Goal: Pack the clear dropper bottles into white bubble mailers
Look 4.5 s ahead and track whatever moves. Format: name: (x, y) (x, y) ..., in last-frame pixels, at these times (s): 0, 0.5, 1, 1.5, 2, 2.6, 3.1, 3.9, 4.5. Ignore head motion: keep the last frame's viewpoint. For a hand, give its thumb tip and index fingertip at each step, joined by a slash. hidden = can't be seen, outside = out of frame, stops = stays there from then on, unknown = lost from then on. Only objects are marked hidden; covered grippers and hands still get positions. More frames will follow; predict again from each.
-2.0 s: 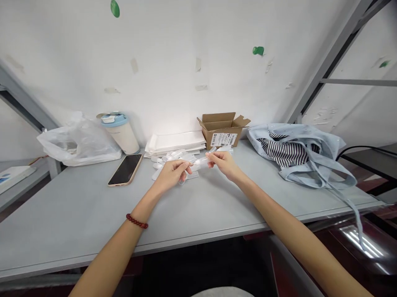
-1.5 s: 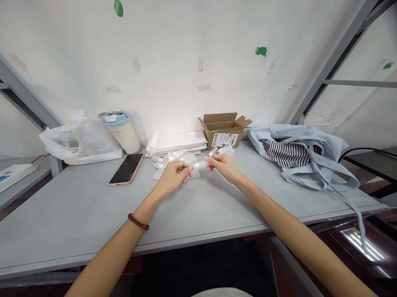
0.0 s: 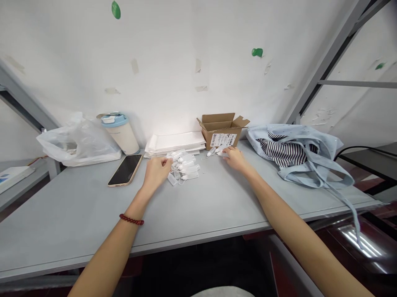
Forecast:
clear dropper bottle: (221, 152) (217, 152) (204, 160) (200, 164) (199, 165) (199, 165) (198, 166) stops
left hand: (175, 159)/(172, 159) (179, 160)/(177, 160) (193, 166)/(192, 166) (195, 165)/(195, 169) (194, 163)/(195, 166) (193, 163)/(194, 166) (194, 163)/(194, 166) stops
right hand: (221, 156)/(221, 152) (216, 153)/(217, 151) (209, 152)/(207, 153) (205, 156)/(203, 158) (203, 158)/(201, 161) (203, 159)/(201, 161) (202, 159)/(200, 162) (200, 161)/(199, 164) (199, 161)/(198, 164)

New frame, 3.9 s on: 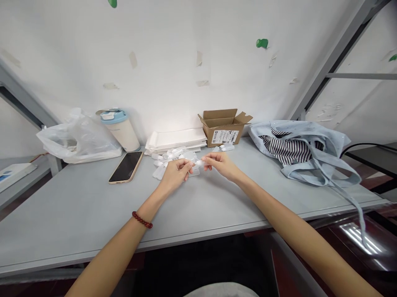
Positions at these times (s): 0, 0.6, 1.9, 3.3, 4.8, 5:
clear dropper bottle: (198, 163) (197, 165) (186, 160) hidden hidden hidden
clear dropper bottle: hidden hidden hidden (210, 156) (202, 161) (202, 161)
left hand: (195, 162)/(195, 164) (195, 163)/(195, 165) (184, 156)/(184, 159) (185, 157)/(183, 159) (195, 164)/(193, 165) (195, 164)/(193, 165)
right hand: (201, 158)/(199, 161) (200, 159)/(199, 161) (201, 157)/(200, 155) (209, 157)/(208, 155) (205, 155)/(203, 157) (205, 156)/(203, 157)

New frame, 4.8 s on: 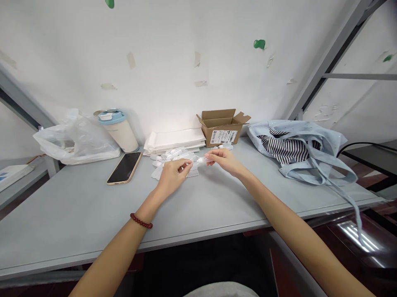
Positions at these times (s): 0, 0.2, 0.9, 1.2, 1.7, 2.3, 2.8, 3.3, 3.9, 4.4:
clear dropper bottle: (200, 161) (200, 161) (200, 163) (199, 164) (199, 162) (198, 164) (198, 165) (198, 164) (197, 164) (175, 155)
right hand: (203, 155)/(202, 157) (203, 156)/(202, 157) (202, 157)/(202, 159) (201, 160)/(202, 161) (202, 157)/(203, 159) (201, 159)/(201, 162) (199, 161)/(200, 163) (199, 159)/(199, 161) (199, 159)/(198, 158) (208, 150)/(209, 142)

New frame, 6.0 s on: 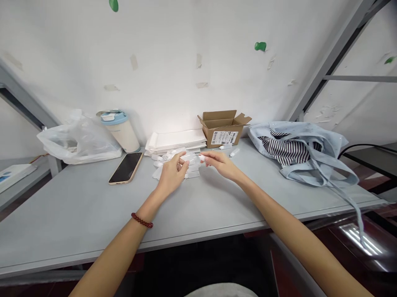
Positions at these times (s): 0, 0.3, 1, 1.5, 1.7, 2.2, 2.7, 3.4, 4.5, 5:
clear dropper bottle: (203, 158) (203, 161) (200, 165) (200, 165) (200, 166) (199, 168) (198, 165) (197, 166) (169, 154) hidden
left hand: (190, 160)/(188, 155) (193, 164)/(192, 165) (196, 163)/(196, 168) (197, 164)/(196, 168) (197, 166)/(197, 168) (198, 167)/(198, 168) (196, 164)/(196, 167) (195, 166)/(195, 167) (167, 152)/(165, 150) (163, 149)/(161, 147)
right hand: (201, 159)/(198, 157) (201, 158)/(200, 160) (200, 161)/(199, 162) (200, 161)/(199, 163) (199, 162)/(198, 163) (199, 162)/(198, 162) (200, 160)/(199, 161) (200, 164)/(200, 166) (225, 156)/(226, 152) (226, 157)/(227, 152)

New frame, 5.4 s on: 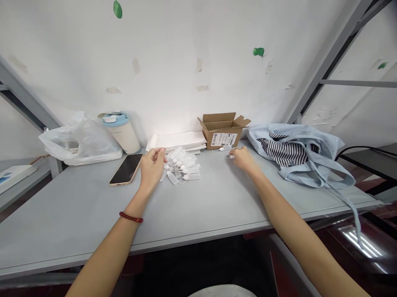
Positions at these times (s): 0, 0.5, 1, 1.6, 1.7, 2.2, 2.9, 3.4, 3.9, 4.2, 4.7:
clear dropper bottle: (231, 156) (209, 163) (207, 165) (204, 168) stops
left hand: (166, 149)/(166, 150) (192, 162)/(190, 159) (199, 169)/(197, 170) (200, 169)/(198, 171) (200, 169)/(199, 171) (200, 171)/(198, 173) (200, 171)/(198, 173) (200, 171)/(199, 171) (201, 172)/(198, 177) (202, 173)/(199, 178) (200, 171)/(198, 174)
right hand: (225, 156)/(226, 153) (205, 161)/(204, 163) (204, 163)/(203, 166) (202, 164)/(201, 168) stops

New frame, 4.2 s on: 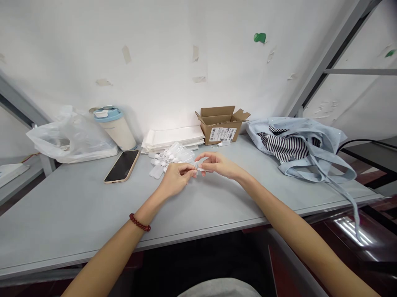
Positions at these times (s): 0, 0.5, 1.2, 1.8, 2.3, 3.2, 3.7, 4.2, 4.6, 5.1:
clear dropper bottle: (200, 167) (201, 166) (200, 169) (199, 170) (196, 171) (196, 178) stops
clear dropper bottle: (224, 143) (224, 143) (224, 143) (224, 143) (224, 143) (224, 143) (224, 143) (224, 146) (212, 145) (198, 158)
left hand: (199, 169)/(196, 174) (198, 167)/(195, 171) (198, 172)/(197, 175) (197, 171)/(196, 176) (196, 172)/(194, 175) (194, 172)/(190, 177) (192, 167)/(190, 172) (193, 167)/(192, 168) (192, 163)/(190, 164) (190, 159)/(189, 162)
right hand: (196, 165)/(194, 164) (198, 162)/(197, 163) (197, 164)/(195, 165) (196, 167)/(193, 167) (194, 166)/(194, 166) (219, 151)/(220, 144) (222, 150)/(223, 142) (221, 149)/(223, 143) (211, 149)/(211, 146) (204, 156)/(201, 159)

